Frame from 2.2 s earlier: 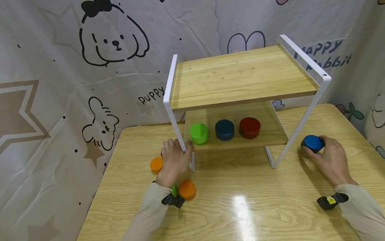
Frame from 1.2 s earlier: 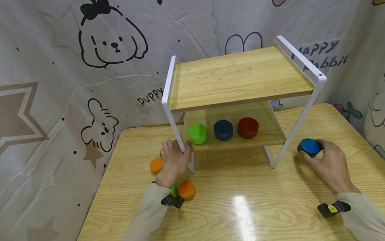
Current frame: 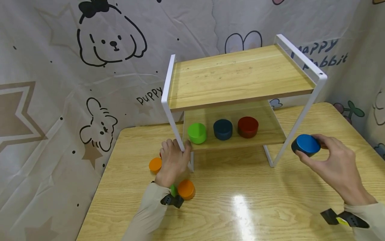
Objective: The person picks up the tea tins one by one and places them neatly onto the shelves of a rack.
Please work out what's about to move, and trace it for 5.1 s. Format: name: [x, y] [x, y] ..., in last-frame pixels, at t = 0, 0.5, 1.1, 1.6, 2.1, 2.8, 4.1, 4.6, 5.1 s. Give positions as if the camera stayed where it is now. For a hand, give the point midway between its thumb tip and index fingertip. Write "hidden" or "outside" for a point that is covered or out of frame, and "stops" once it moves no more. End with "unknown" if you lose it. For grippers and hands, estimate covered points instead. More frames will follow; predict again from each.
blue round tea tin: [306, 145] [300, 149] [290, 148] [274, 141] [269, 130] [270, 127] stops
left hand: [184, 146] [184, 146] [185, 146] [185, 146] [185, 146] [185, 146] [178, 167] [179, 180] [173, 185]
right hand: [302, 145] [297, 150] [286, 149] [270, 141] [268, 130] [268, 127] [286, 141] [284, 139] [283, 138]

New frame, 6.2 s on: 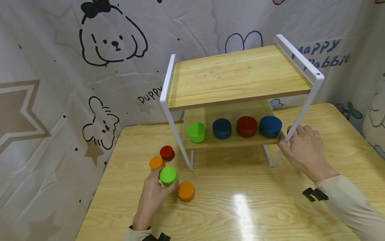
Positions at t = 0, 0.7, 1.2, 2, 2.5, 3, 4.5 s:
green round tea tin: [168, 177] [198, 154] [228, 129] [258, 97] [273, 81] [290, 72] [294, 73]
left hand: [173, 173] [203, 152] [231, 129] [261, 98] [276, 83] [290, 75] [270, 80]

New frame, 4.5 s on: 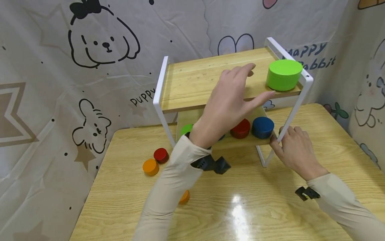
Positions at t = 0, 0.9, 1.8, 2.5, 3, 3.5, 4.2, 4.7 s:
orange round tea tin: [184, 196] [184, 196] [184, 196] [180, 193] [179, 194] [180, 191] [186, 186] [191, 184]
left hand: [261, 81] [227, 111] [189, 165] [183, 184] [183, 189] [184, 186] [189, 181] [194, 179]

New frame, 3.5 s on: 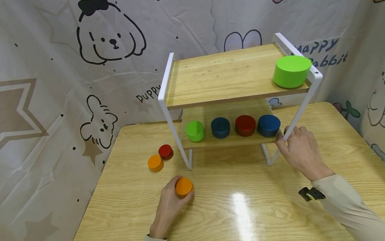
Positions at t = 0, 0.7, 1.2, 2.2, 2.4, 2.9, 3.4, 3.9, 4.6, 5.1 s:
orange round tea tin: [184, 187] [189, 182] [194, 180] [216, 151] [221, 142] [231, 126] [240, 100] [247, 89] [254, 74] [255, 73]
left hand: [188, 183] [193, 178] [198, 176] [220, 148] [226, 139] [235, 123] [245, 99] [252, 87] [258, 74] [258, 72]

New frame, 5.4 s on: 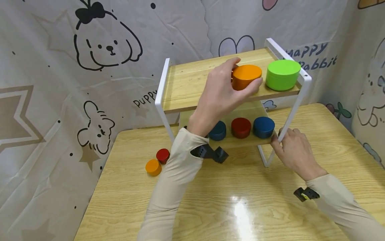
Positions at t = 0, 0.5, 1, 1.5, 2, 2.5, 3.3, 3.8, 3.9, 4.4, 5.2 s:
orange round tea tin: [153, 167] [153, 167] [153, 167] [153, 167] [153, 167] [153, 167] [152, 166] [151, 165] [150, 163] [150, 157] [157, 155]
left hand: [248, 72] [225, 83] [215, 94] [195, 107] [164, 128] [155, 151] [154, 163] [154, 163] [154, 161] [156, 154] [163, 149]

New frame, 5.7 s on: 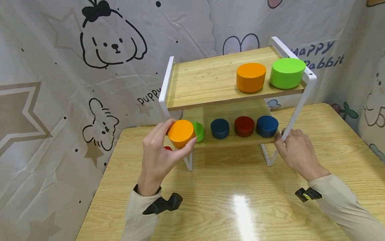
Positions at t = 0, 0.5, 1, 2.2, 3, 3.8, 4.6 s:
orange round tea tin: [181, 134] [187, 127] [188, 123] [210, 83] [218, 79] stops
left hand: [186, 131] [192, 125] [194, 121] [215, 81] [222, 78] [203, 88] [167, 136]

